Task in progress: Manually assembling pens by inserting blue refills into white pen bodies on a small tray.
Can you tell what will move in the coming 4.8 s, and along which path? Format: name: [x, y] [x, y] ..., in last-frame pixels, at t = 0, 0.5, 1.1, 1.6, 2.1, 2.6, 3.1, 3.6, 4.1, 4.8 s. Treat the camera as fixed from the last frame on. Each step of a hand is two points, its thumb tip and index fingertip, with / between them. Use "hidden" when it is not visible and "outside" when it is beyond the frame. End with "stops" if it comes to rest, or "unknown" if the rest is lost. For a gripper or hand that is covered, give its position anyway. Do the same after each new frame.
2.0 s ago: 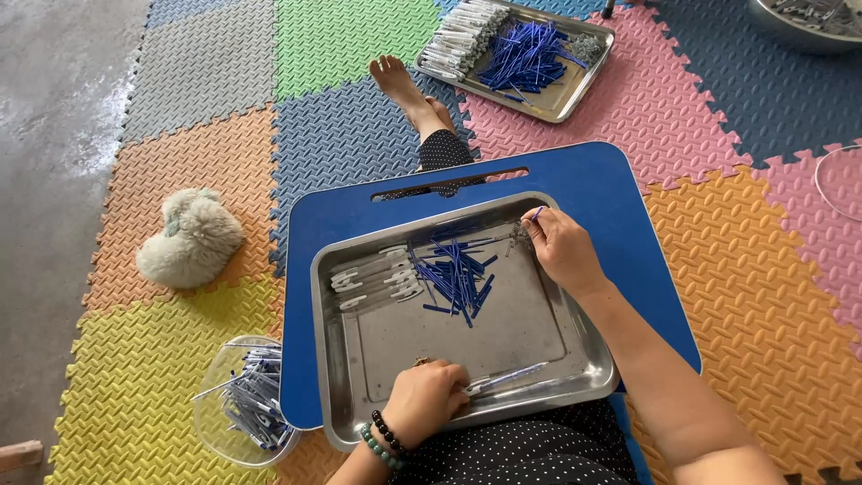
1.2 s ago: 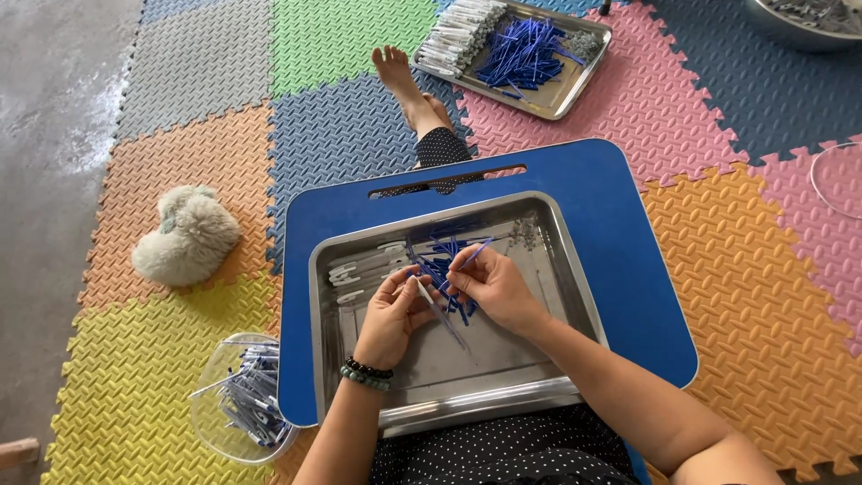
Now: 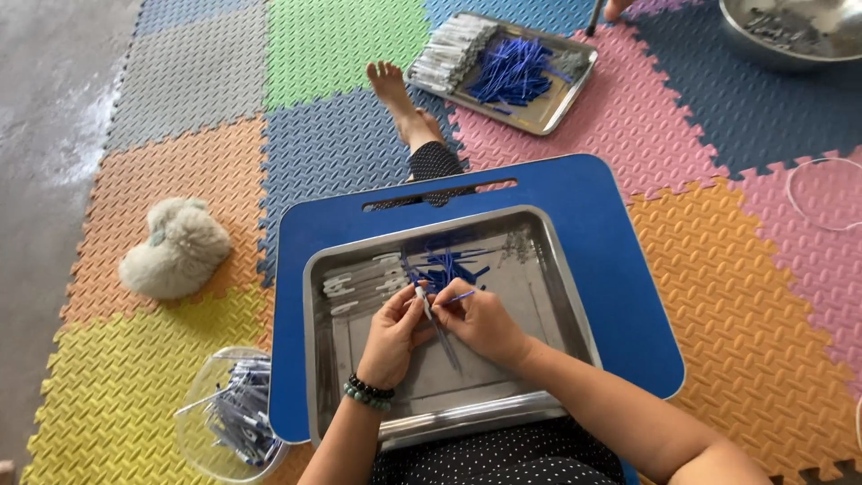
white pen with clear barrel: [438, 327] [443, 329] [453, 355] [448, 369] [435, 365] [427, 345] [413, 352] [402, 341] [364, 287] hidden
thin blue refill: [457, 298] [465, 296] [461, 331] hidden hidden hidden [458, 334] [461, 343] [503, 234] [512, 236]
left hand: [418, 299]/[422, 282] [424, 304]/[431, 289] [449, 323]/[455, 318] [451, 334]/[462, 320] [439, 327]/[455, 310] [415, 307]/[427, 288] [422, 310]/[431, 306] [421, 312]/[427, 313] [352, 270]/[351, 259] [241, 303]/[233, 299]
right hand: [434, 316]/[437, 309] [444, 313]/[443, 285] [450, 303]/[457, 310] [496, 250]/[481, 257] [542, 228]/[529, 227] [450, 291]/[439, 284] [446, 305]/[434, 302] [439, 318]/[434, 311] [508, 240]/[505, 235] [520, 245]/[516, 237]

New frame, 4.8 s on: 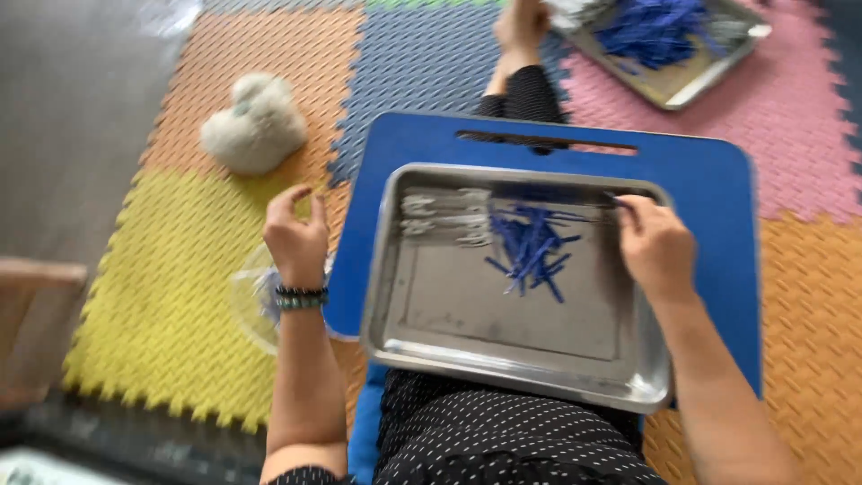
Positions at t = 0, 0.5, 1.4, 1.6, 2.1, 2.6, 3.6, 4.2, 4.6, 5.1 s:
thin blue refill: [617, 199] [622, 203] [618, 199] [621, 201] [618, 203] [610, 208] [593, 219] [590, 216] stops
bunch of white and blue pens: hidden hidden [290, 319] [286, 340] [259, 331] [382, 277] [516, 321] [514, 322] [523, 327] [524, 338]
white pen with clear barrel: hidden hidden hidden hidden hidden hidden hidden hidden [512, 300] [522, 268]
left hand: [317, 195]/[310, 189] [330, 303]/[277, 300] [320, 313]/[294, 324] [303, 331]/[296, 340] [258, 320]/[244, 323] [406, 289]/[401, 253] [463, 304]/[460, 285] [465, 302]/[469, 285] [472, 302]/[483, 290] [495, 231]/[497, 225]
right hand: [622, 212]/[621, 203] [625, 204]/[627, 201] [625, 205]/[623, 201] [629, 210]/[628, 199] [629, 211]/[627, 202] [528, 292]/[520, 276] [597, 200]/[577, 193] [523, 275]/[533, 265] [530, 296]/[542, 285] [553, 219]/[545, 232]

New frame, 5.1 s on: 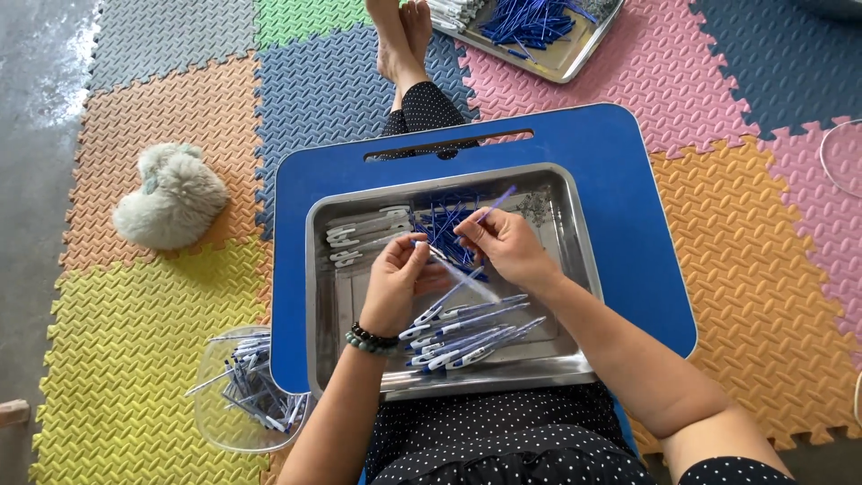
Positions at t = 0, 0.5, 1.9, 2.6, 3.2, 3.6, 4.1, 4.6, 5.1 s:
thin blue refill: [493, 206] [479, 236] [485, 235] hidden hidden [456, 269] [465, 240] [531, 172] [550, 178]
white pen with clear barrel: [455, 272] [449, 275] [442, 279] [449, 302] [438, 309] [419, 287] [429, 312] [390, 238] [378, 215]
left hand: [420, 244]/[423, 237] [420, 249]/[428, 234] [423, 248]/[433, 234] [446, 269]/[452, 264] [438, 268]/[445, 250] [423, 256]/[435, 253] [431, 266]/[442, 261] [347, 229]/[347, 222] [330, 206]/[331, 206]
right hand: [464, 220]/[462, 234] [444, 259]/[448, 248] [451, 251]/[450, 239] [451, 248]/[458, 258] [484, 207]/[478, 212] [453, 239]/[440, 249] [468, 231]/[481, 212] [527, 183]/[525, 151] [541, 185]/[539, 183]

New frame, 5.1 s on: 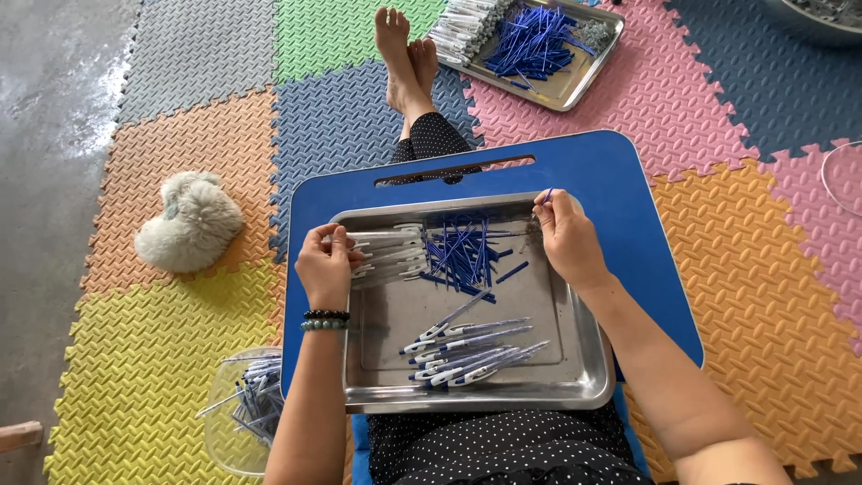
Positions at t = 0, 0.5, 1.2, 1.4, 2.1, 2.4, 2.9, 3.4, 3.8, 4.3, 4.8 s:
thin blue refill: [547, 199] [555, 196] [505, 231] [498, 224] [472, 259] [469, 265] [465, 296] [465, 281] [466, 270] [466, 257] [470, 252]
white pen with clear barrel: [454, 314] [454, 314] [449, 311] [442, 296] [446, 298] [447, 299] [449, 300] [451, 311] [457, 333] [451, 332] [446, 339]
left hand: [336, 228]/[336, 227] [436, 324]/[430, 318] [427, 323]/[424, 313] [437, 297]/[432, 285] [431, 273]/[445, 262] [431, 273]/[442, 262] [435, 275]/[442, 265] [438, 282]/[451, 272] [455, 300]/[469, 292] [449, 300]/[460, 279] [442, 298]/[455, 287]
right hand: [538, 206]/[536, 204] [547, 201]/[547, 200] [501, 253]/[501, 251] [492, 229]/[486, 237] [445, 278]/[449, 274] [444, 287]/[447, 278] [449, 293]/[443, 288] [456, 263]/[456, 256] [467, 243]/[463, 264] [487, 231]/[481, 241] [465, 249]/[464, 258]

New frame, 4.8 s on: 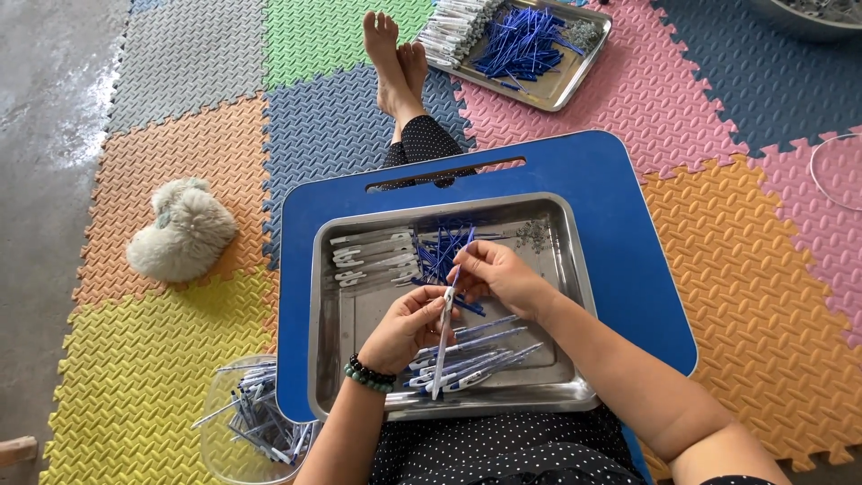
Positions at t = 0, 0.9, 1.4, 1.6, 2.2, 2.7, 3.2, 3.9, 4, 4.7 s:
thin blue refill: [463, 255] [543, 206] [541, 212] [550, 202] [545, 209] [546, 206] [541, 208] stops
white pen with clear barrel: [442, 342] [380, 289] [376, 269] [377, 271] [377, 271] hidden hidden hidden hidden hidden
white pen with clear barrel: hidden [478, 328] [478, 328] [478, 328] [478, 324] [467, 320] [473, 308] [474, 303] [475, 302] [433, 300]
left hand: [437, 300]/[450, 290] [349, 270]/[350, 273] [364, 275]/[351, 270] [423, 329]/[414, 322] [457, 342]/[448, 330] [445, 326]/[444, 315] [453, 315]/[452, 304] [456, 310]/[453, 303] [456, 313]/[454, 303] [412, 289]/[426, 281]
right hand: [458, 251]/[458, 261] [531, 209]/[537, 212] [534, 210]/[539, 217] [539, 208]/[540, 211] [540, 210]/[538, 213] [537, 212]/[535, 210] stops

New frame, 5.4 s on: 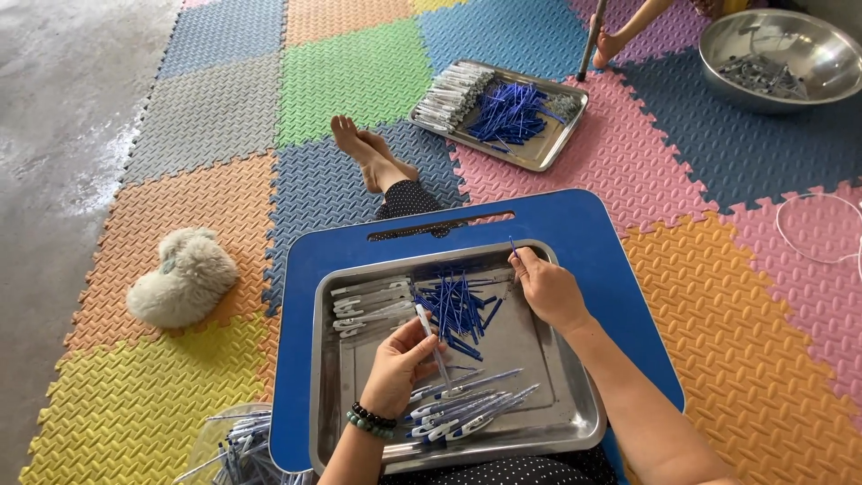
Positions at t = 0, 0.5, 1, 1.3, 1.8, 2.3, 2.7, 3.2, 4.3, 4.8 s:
thin blue refill: [515, 251] [456, 279] [461, 295] [461, 290] [461, 297] [458, 309] [456, 316] hidden hidden hidden
white pen with clear barrel: [432, 345] [434, 341] [431, 328] [431, 328] [432, 328] [436, 336] [438, 338] [432, 344] [451, 372] [449, 364]
left hand: [431, 339]/[431, 315] [429, 334]/[437, 317] [433, 331]/[427, 304] [432, 330]/[427, 304] [436, 331]/[428, 306] [438, 337]/[430, 315] [438, 339]/[438, 318] [430, 337]/[435, 326] [455, 367]/[462, 354] [449, 352]/[445, 315]
right hand: [514, 262]/[518, 256] [439, 305]/[440, 295] [432, 314]/[438, 305] [436, 307]/[440, 300] [431, 316]/[438, 308] [431, 327]/[435, 319] [439, 327]/[433, 310] [446, 311]/[453, 274] [505, 257]/[491, 255] [455, 298]/[442, 308]

